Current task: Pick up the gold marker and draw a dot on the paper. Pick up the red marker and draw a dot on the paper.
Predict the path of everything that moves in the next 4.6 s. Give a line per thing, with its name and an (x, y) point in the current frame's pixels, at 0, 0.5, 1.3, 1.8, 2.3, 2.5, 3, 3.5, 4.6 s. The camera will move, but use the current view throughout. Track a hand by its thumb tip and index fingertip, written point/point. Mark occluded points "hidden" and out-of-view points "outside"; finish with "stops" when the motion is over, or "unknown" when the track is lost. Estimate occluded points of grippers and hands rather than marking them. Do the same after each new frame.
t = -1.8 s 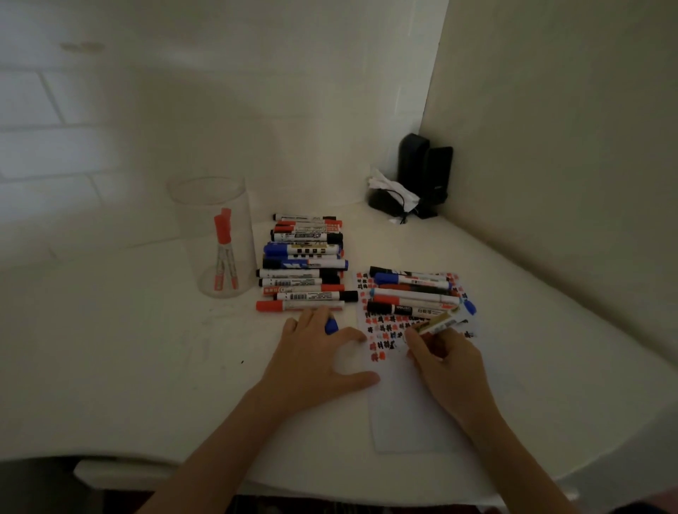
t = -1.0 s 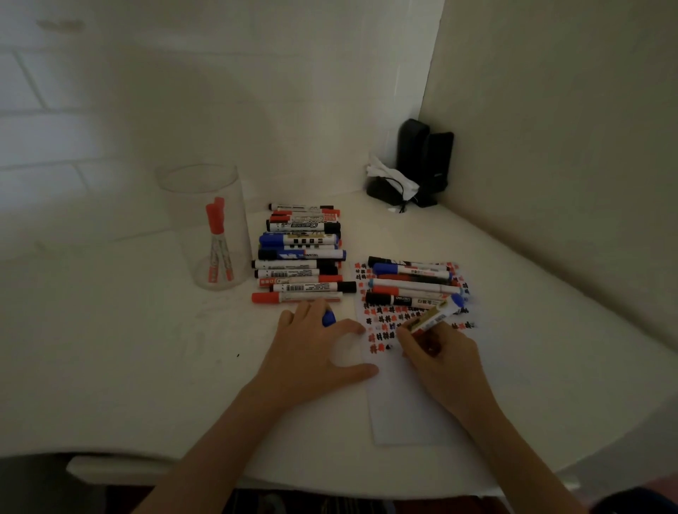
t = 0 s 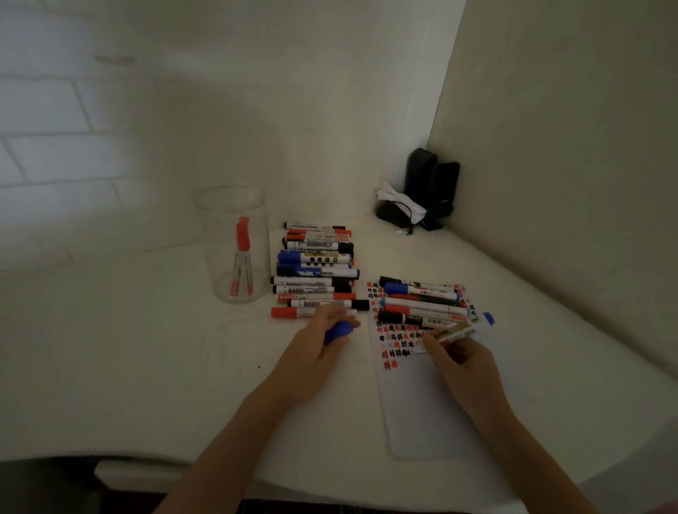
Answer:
gold-labelled marker with blue ends: (456, 332) (407, 315) (379, 314) (377, 348) (422, 301) (421, 303) (427, 307) stops
blue marker cap: (338, 332) (342, 332) (331, 327) (345, 336) (398, 299) stops
red marker: (307, 312) (307, 312) (307, 312) (307, 312) (319, 311) (321, 313) (399, 330) (406, 338) (448, 343)
red marker cap: (284, 313) (284, 313) (284, 313) (284, 313) (291, 312) (293, 315) (320, 332) (359, 356) (347, 326)
left hand: (344, 334)/(350, 312) (347, 336)/(351, 314) (338, 332)/(341, 311) (353, 345)/(359, 326) (299, 322)/(299, 303) (303, 320)/(300, 306) (369, 333)/(372, 325) (390, 356)/(390, 339) (392, 375)/(375, 334)
right hand: (425, 332)/(426, 340) (371, 319)/(373, 322) (353, 310)/(350, 325) (389, 351)/(381, 354) (434, 299)/(432, 288) (433, 297)/(431, 282) (379, 319)/(372, 337) (395, 329)/(387, 339) (415, 346)/(416, 343)

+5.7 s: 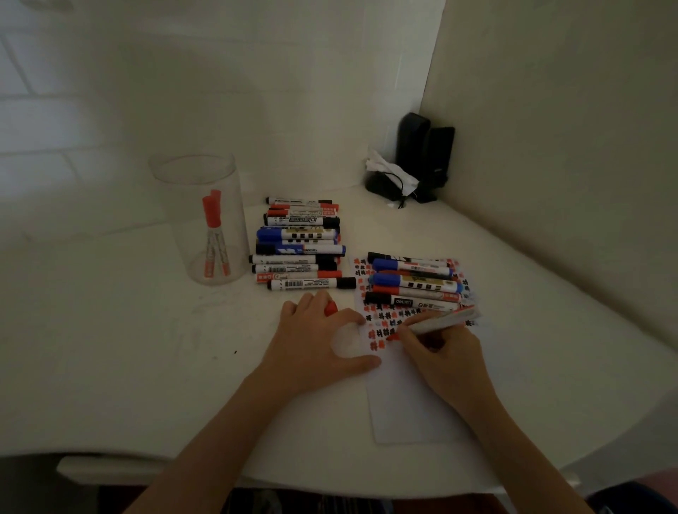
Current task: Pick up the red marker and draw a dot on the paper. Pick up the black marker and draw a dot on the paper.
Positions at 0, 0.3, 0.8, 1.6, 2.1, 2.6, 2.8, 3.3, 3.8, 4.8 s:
red marker: (436, 323) (438, 322) (455, 306) (375, 297) (354, 306) (426, 266) (413, 271) (411, 271) stops
red marker cap: (331, 307) (332, 307) (336, 305) (328, 305) (321, 303) (396, 265) (383, 270) stops
black marker: (311, 283) (311, 283) (311, 283) (311, 283) (311, 283) (316, 283) (318, 286) (355, 287) (408, 325) (459, 302)
black marker cap: (346, 283) (346, 283) (346, 283) (346, 283) (346, 283) (346, 284) (346, 284) (349, 305) (352, 332) (325, 306)
left hand: (380, 357)/(363, 313) (370, 337)/(361, 298) (334, 311)/(341, 293) (327, 306)/(336, 295) (320, 309)/(329, 289) (291, 287)/(293, 260) (291, 284)/(293, 266) (344, 282)/(349, 271) (368, 336)/(371, 314) (369, 350)/(359, 314)
right hand: (400, 327)/(405, 323) (401, 325)/(406, 321) (420, 299)/(415, 310) (346, 293)/(348, 308) (393, 297)/(378, 305) (442, 268)/(438, 260) (422, 268)/(421, 261) (360, 293)/(358, 264) (383, 318)/(380, 334) (419, 306)/(417, 313)

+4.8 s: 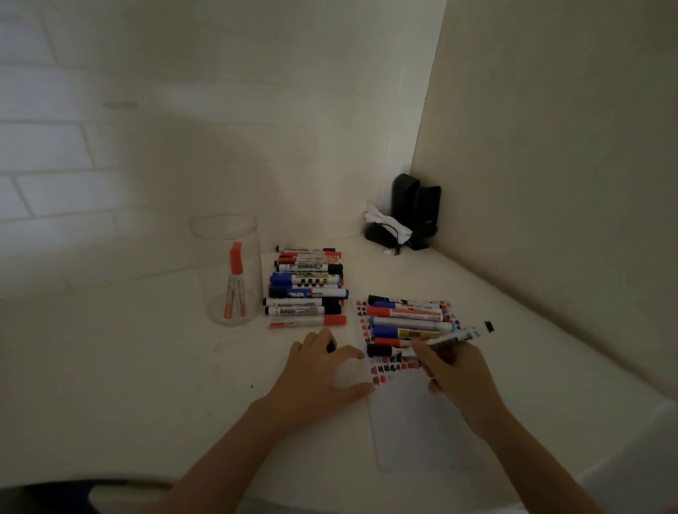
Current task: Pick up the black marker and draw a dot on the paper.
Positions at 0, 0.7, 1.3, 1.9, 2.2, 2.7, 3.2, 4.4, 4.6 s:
black marker: (449, 339) (433, 351) (430, 351) (434, 352) (443, 347) (413, 339) (384, 335) (272, 332) (201, 268)
black marker cap: (331, 344) (330, 349) (329, 349) (330, 349) (327, 351) (323, 353) (321, 350) (242, 297) (155, 223)
left hand: (372, 384)/(362, 351) (372, 385)/(361, 353) (373, 385)/(361, 353) (372, 386)/(361, 354) (341, 350)/(354, 334) (325, 360)/(331, 346) (324, 354)/(327, 343) (246, 306)/(240, 287) (165, 229)/(152, 210)
right hand: (414, 343)/(413, 349) (401, 356)/(411, 376) (398, 358)/(405, 372) (403, 354)/(409, 373) (407, 351)/(411, 365) (392, 332)/(377, 337) (355, 327)/(347, 342) (264, 345)/(268, 338) (254, 314)/(260, 308)

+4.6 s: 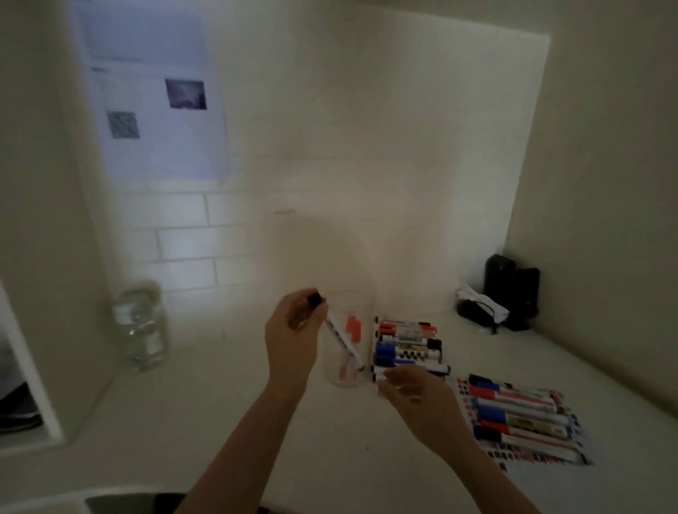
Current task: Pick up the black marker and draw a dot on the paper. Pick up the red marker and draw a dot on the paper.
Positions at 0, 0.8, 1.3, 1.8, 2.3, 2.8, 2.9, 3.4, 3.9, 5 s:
black marker: (340, 336) (341, 350) stops
black marker cap: (315, 300) (331, 325) stops
red marker: (416, 391) (405, 390) (449, 377) (499, 416) (517, 426) (560, 436) (556, 444) (556, 446) (554, 447) (569, 444)
red marker cap: (439, 394) (437, 398) (436, 400) (449, 417) (464, 436) (449, 424) (448, 423) (445, 422) (445, 423) hidden
left hand: (324, 306)/(319, 292) (351, 286)/(347, 289) (388, 391)/(386, 393) (473, 416)/(473, 419) (498, 436)/(499, 426) (499, 470)/(478, 432) (497, 473)/(477, 433) (496, 470)/(475, 436) (495, 471)/(475, 437) (468, 432)/(468, 415)
right hand: (379, 379)/(382, 374) (419, 383)/(413, 374) (443, 375)/(446, 381) (475, 408)/(470, 426) (503, 422)/(492, 421) (522, 432)/(525, 430) (520, 438)/(524, 437) (520, 446)/(525, 446) (519, 447)/(528, 450) (529, 438)/(531, 438)

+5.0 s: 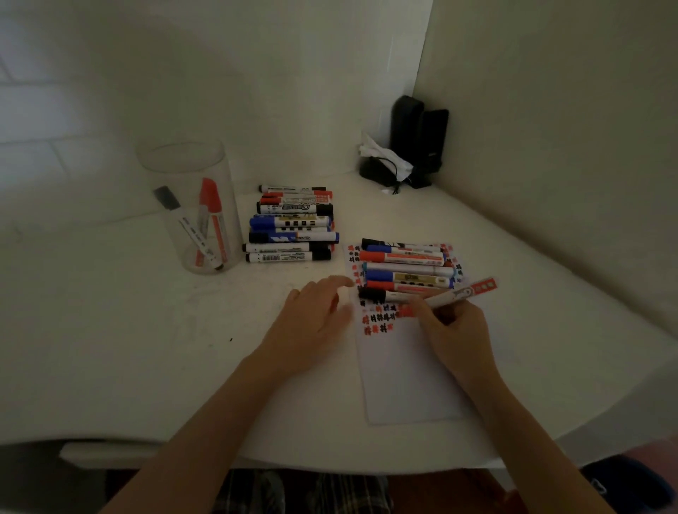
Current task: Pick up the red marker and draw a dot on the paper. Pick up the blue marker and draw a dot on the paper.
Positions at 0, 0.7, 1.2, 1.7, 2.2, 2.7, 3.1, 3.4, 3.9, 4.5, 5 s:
red marker: (449, 298) (390, 286) (366, 288) (360, 290) (277, 282) (113, 71) (211, 227) stops
red marker cap: hidden (311, 297) (319, 303) (311, 301) (246, 254) (34, 4) (145, 148) (193, 211) stops
blue and white marker: (295, 237) (295, 237) (295, 237) (295, 237) (295, 237) (295, 237) (295, 237) (295, 239) (294, 227) (401, 298) (420, 298)
dark marker cap: (258, 237) (258, 237) (258, 237) (258, 237) hidden hidden hidden hidden (254, 219) (352, 320) (336, 304)
left hand: (350, 302)/(353, 284) (310, 303)/(316, 289) (315, 302)/(319, 290) (311, 300)/(317, 291) (238, 270)/(227, 244) (39, 19)/outside (168, 142)/(170, 131) (237, 232)/(247, 233) (245, 297)/(251, 286) (353, 287)/(357, 279) (391, 314)/(399, 292)
right hand: (412, 298)/(414, 297) (360, 280)/(352, 289) (333, 282)/(332, 293) (321, 284)/(322, 298) (272, 303)/(271, 301) (274, 223)/(272, 221) (310, 244)/(307, 235) (304, 230)/(303, 215) (307, 237)/(312, 228) (406, 281)/(400, 299) (396, 290)/(386, 310)

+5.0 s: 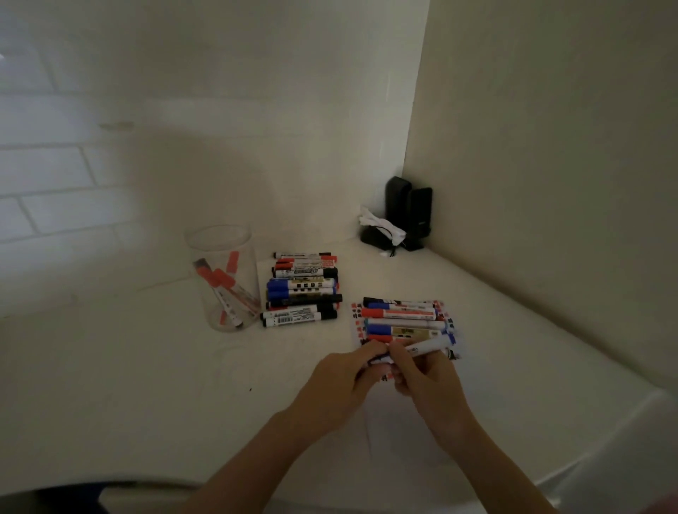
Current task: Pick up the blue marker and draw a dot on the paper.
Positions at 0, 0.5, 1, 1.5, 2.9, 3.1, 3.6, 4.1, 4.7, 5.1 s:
blue and white marker: (413, 349) (448, 338) (444, 345) (439, 346) (450, 342) (455, 340) (399, 337) (393, 338) (375, 343) (371, 351)
dark marker cap: (342, 355) (331, 344) (329, 344) (330, 342) (330, 345) (334, 354) (339, 356) (336, 352) (326, 357) (332, 353)
left hand: (388, 362)/(394, 343) (372, 375)/(362, 347) (369, 377)/(358, 351) (369, 376)/(357, 352) (335, 352)/(343, 320) (343, 361)/(331, 328) (340, 360)/(344, 349) (338, 354)/(340, 345) (334, 355)/(336, 346) (335, 360)/(336, 347)
right hand: (391, 341)/(384, 359) (415, 337)/(415, 338) (409, 350)/(415, 361) (405, 353)/(412, 357) (417, 343)/(420, 349) (419, 343)/(420, 346) (373, 336)/(372, 337) (365, 336)/(365, 340) (348, 342)/(351, 355) (395, 341)/(393, 344)

